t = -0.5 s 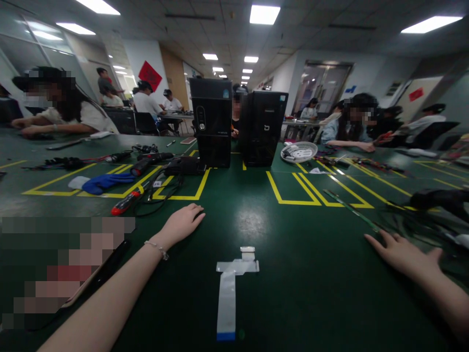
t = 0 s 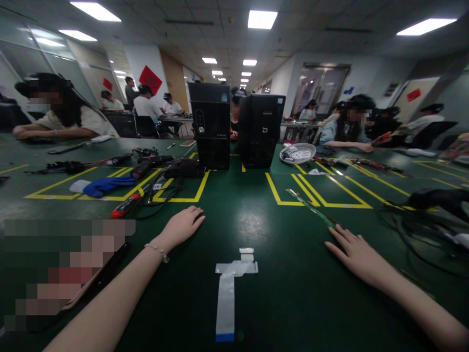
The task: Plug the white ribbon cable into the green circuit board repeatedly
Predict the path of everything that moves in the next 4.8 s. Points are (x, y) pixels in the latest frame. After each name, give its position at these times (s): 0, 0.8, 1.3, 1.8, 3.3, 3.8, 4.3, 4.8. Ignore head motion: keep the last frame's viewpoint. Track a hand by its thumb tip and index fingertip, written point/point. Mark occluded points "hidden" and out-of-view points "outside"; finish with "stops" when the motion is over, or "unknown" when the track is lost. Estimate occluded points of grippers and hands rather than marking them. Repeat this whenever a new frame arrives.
white ribbon cable: (228, 280) (228, 280) (228, 280) (228, 280) (244, 270) stops
long green circuit board: (336, 228) (322, 236) (320, 235) (286, 227) (223, 238) stops
left hand: (205, 220)/(204, 212) (205, 220)/(204, 212) (205, 221)/(204, 212) (205, 219)/(203, 212) (259, 301)/(266, 270) (264, 312)/(264, 268) (261, 309)/(261, 267) (261, 310)/(260, 266)
right hand: (327, 244)/(329, 228) (343, 268)/(343, 246) (379, 307)/(354, 285) (344, 259)/(334, 238) (276, 255)/(264, 240) (276, 265)/(264, 246) (276, 268)/(262, 245) (275, 269)/(262, 245)

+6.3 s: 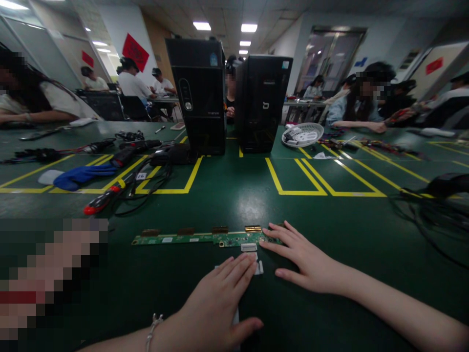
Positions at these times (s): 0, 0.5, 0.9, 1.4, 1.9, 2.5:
white ribbon cable: (240, 267) (240, 268) (240, 268) (229, 289) (228, 284) (230, 284)
long green circuit board: (213, 237) (214, 236) (214, 236) (211, 235) (219, 238) (227, 240)
left hand: (257, 328)/(259, 265) (250, 314)/(260, 264) (255, 316)/(259, 263) (238, 262)/(247, 243) (182, 205)/(180, 201) unknown

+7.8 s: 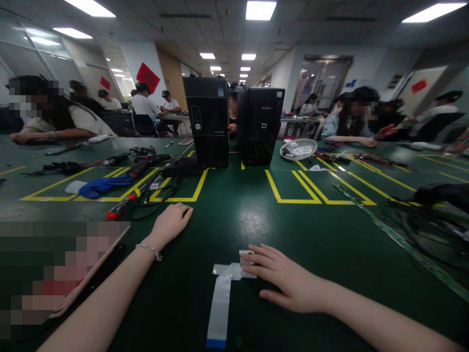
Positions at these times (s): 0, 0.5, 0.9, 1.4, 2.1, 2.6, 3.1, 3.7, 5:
long green circuit board: (390, 234) (390, 234) (390, 234) (382, 220) (366, 219) (323, 222) (295, 231) (291, 230) (233, 235)
right hand: (262, 299)/(241, 271) (267, 304)/(247, 281) (315, 208)/(322, 196) (349, 212)/(354, 210) (340, 215)/(351, 212) (300, 225)/(306, 213) (281, 251)/(275, 226) (291, 248)/(297, 228) (280, 241)/(268, 224)

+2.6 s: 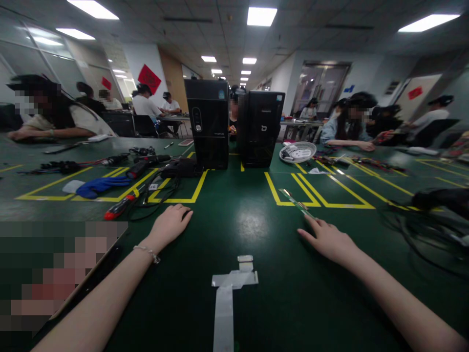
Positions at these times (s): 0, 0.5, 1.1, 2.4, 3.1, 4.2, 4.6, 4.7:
white ribbon cable: (226, 292) (226, 292) (226, 292) (226, 292) (226, 292) (244, 276) stops
long green circuit board: (322, 225) (295, 234) (291, 233) (232, 238) (228, 234) stops
left hand: (193, 216)/(191, 212) (193, 217)/(191, 211) (193, 215)/(190, 212) (238, 261)/(242, 243) (231, 253)/(234, 241) (261, 306)/(263, 269) (263, 304)/(263, 267) (263, 303)/(264, 267)
right hand: (299, 228)/(305, 215) (280, 254)/(274, 228) (290, 251)/(296, 231) (279, 244)/(268, 227) (279, 259)/(266, 242) (276, 262)/(263, 248) (276, 263)/(263, 248) unknown

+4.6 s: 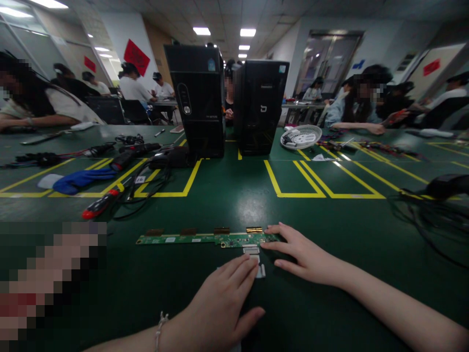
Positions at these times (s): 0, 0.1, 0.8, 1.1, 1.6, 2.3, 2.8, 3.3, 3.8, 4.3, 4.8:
white ribbon cable: (242, 272) (241, 272) (241, 271) (241, 271) (241, 271) (241, 270) (241, 270) (241, 271) (240, 270) (230, 295) (230, 284)
left hand: (260, 314)/(261, 269) (260, 313)/(262, 269) (260, 310)/(260, 267) (260, 309)/(261, 267) (257, 306)/(261, 266) (258, 310)/(260, 264) (258, 307)/(259, 263) (256, 309)/(258, 263) (258, 305)/(258, 264) (242, 275)/(257, 252) (181, 208)/(182, 205)

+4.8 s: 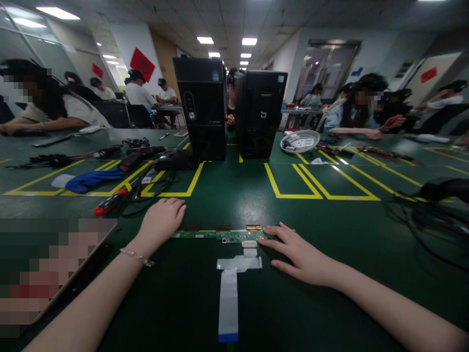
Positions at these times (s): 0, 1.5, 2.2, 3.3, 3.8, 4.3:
white ribbon cable: (231, 277) (231, 277) (305, 258) hidden hidden hidden
long green circuit board: (221, 235) (223, 239) (321, 235) (403, 224) stops
right hand: (273, 264)/(259, 242) (261, 279)/(245, 257) (343, 277)/(326, 252) unknown

